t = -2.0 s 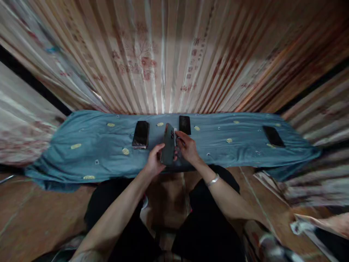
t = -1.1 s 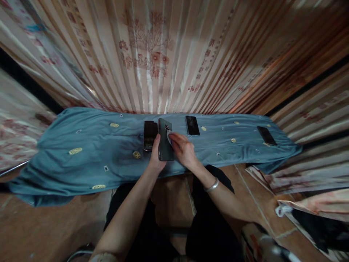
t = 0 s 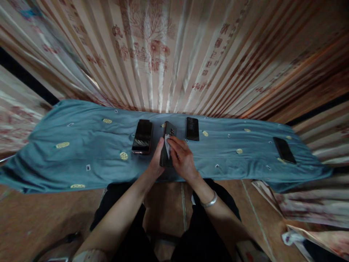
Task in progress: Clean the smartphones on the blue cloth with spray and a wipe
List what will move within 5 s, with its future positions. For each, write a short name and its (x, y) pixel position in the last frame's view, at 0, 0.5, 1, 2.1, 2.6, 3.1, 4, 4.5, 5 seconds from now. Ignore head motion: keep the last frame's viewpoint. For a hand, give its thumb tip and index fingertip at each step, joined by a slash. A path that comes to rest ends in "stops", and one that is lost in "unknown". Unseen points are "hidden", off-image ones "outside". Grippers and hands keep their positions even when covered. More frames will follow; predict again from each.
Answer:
black smartphone: (168, 144) (171, 141) hidden (163, 139) (160, 138) (166, 144) (172, 148) (169, 146) (172, 147)
dark green phone case: (167, 145) (171, 140) hidden (163, 139) (160, 139) (166, 144) (172, 148) stops
small white wipe: (167, 143) (169, 147) (165, 150) (164, 150) (166, 149) (173, 145) (182, 141) (179, 142) (181, 148)
right hand: (171, 149)/(163, 139) (174, 151)/(164, 143) (169, 155)/(161, 148) (168, 158)/(160, 151) (171, 156)/(164, 150) (175, 149)/(170, 144) (182, 140)/(181, 136) (179, 143)/(178, 138) (182, 143)/(179, 139)

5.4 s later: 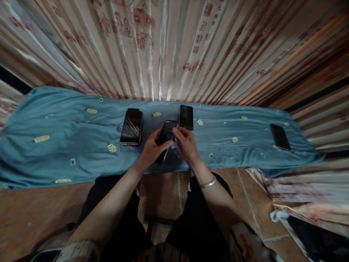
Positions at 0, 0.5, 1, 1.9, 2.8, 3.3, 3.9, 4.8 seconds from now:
black smartphone: (166, 140) (166, 142) (165, 143) (163, 141) (163, 144) (165, 145) (157, 141) (150, 136)
dark green phone case: (167, 141) (166, 143) (165, 143) (163, 142) (163, 145) (167, 146) (159, 141) (152, 136)
small white wipe: (175, 142) (177, 146) (179, 147) (178, 147) (176, 150) (180, 147) (173, 151) (161, 166)
left hand: (173, 141)/(166, 131) (163, 134)/(164, 131) (161, 135)/(163, 132) (159, 133)/(160, 128) (159, 135)/(161, 131) (160, 134)/(162, 131) (152, 132)/(153, 129) (148, 128)/(145, 129)
right hand: (173, 128)/(171, 129) (175, 128)/(173, 133) (179, 126)/(175, 127) (176, 129)/(174, 128) (178, 132)/(174, 129) (179, 130)/(173, 130) (165, 136)/(166, 142) (153, 155)/(166, 162)

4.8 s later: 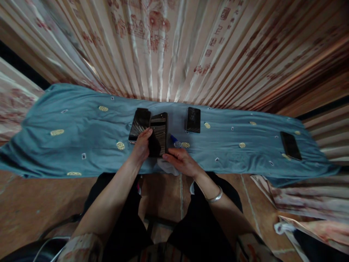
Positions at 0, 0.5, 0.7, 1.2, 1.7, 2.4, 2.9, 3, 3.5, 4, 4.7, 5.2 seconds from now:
black smartphone: (158, 136) (160, 139) (160, 137) (160, 138) (161, 140) (169, 136) (184, 127) (185, 127) (167, 135) (163, 139) (168, 145) (168, 145)
small white wipe: (168, 167) (172, 169) (174, 165) (174, 165) (175, 166) (184, 159) (198, 152) (198, 151) (184, 159) (186, 133) (172, 128) (169, 128)
left hand: (156, 128)/(153, 129) (157, 135)/(160, 135) (155, 132)/(158, 131) (154, 132)/(154, 131) (157, 133)/(157, 132) (154, 132)/(156, 132) (160, 140)/(155, 127) (161, 141)/(157, 128) (159, 127)/(170, 130) (153, 132)/(171, 133) (165, 137)/(173, 135) (165, 139)/(175, 137)
right hand: (160, 155)/(172, 163) (165, 157)/(175, 164) (168, 154)/(170, 158) (171, 154)/(170, 155) (167, 156)/(175, 161) (177, 145)/(183, 150) (191, 138)/(196, 142) (192, 137)/(196, 142) (176, 143)/(183, 151) (188, 127)/(187, 126) (174, 137)/(166, 126) (173, 137)/(164, 126)

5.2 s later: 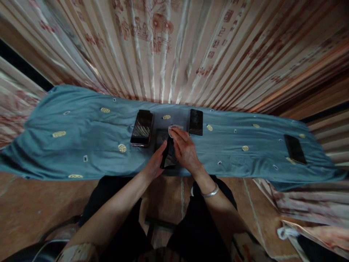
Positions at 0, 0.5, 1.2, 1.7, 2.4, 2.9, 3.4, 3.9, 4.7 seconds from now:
small white wipe: (171, 131) (172, 131) (173, 131) (171, 132) (167, 135) (165, 138) (163, 139) (172, 128) (175, 128)
left hand: (168, 141)/(178, 140) (168, 139)/(177, 139) (168, 138)/(175, 138) (166, 135)/(173, 132) (160, 135)/(170, 132) (159, 134)/(168, 133) (158, 133)/(169, 134) (165, 136)/(173, 131) (164, 136)/(174, 132)
right hand: (175, 140)/(167, 129) (177, 141)/(168, 129) (177, 141)/(168, 129) (175, 143)/(165, 132) (171, 147)/(159, 137) (169, 149)/(157, 139) (169, 150)/(156, 141) (174, 145)/(166, 130) (177, 141)/(170, 127)

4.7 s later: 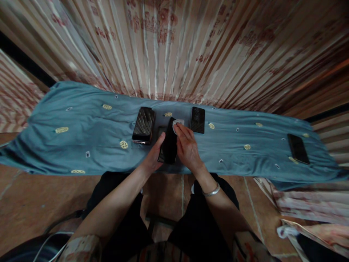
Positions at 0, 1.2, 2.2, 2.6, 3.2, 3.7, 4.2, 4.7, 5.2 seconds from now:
small white wipe: (177, 125) (175, 128) (183, 127) (179, 129) (177, 134) (176, 135) (173, 134) (170, 133) (167, 138)
right hand: (179, 139)/(172, 125) (179, 140)/(170, 129) (185, 135)/(178, 124) (183, 137)/(175, 128) (181, 141)/(173, 134) (180, 141)/(171, 134) (177, 141)/(168, 134) (173, 142)/(165, 130) (171, 146)/(160, 136)

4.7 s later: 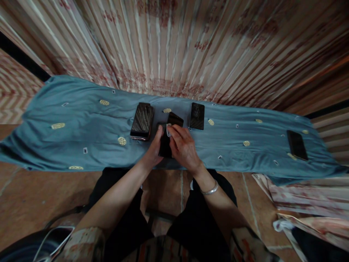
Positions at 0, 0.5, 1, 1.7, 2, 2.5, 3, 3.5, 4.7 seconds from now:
small white wipe: (168, 130) (165, 135) (161, 140) (158, 149) (157, 149) (160, 150) (166, 138) (170, 132) (167, 146)
left hand: (163, 126)/(173, 124) (162, 123)/(171, 129) (159, 125)/(172, 126) (156, 125)/(170, 131) unknown
right hand: (171, 138)/(163, 126) (169, 142)/(159, 133) (166, 147)/(155, 140) (163, 153)/(153, 151) (164, 154)/(153, 155) (166, 150)/(159, 156) (174, 142)/(163, 142) (176, 139)/(166, 133) (172, 153)/(162, 146)

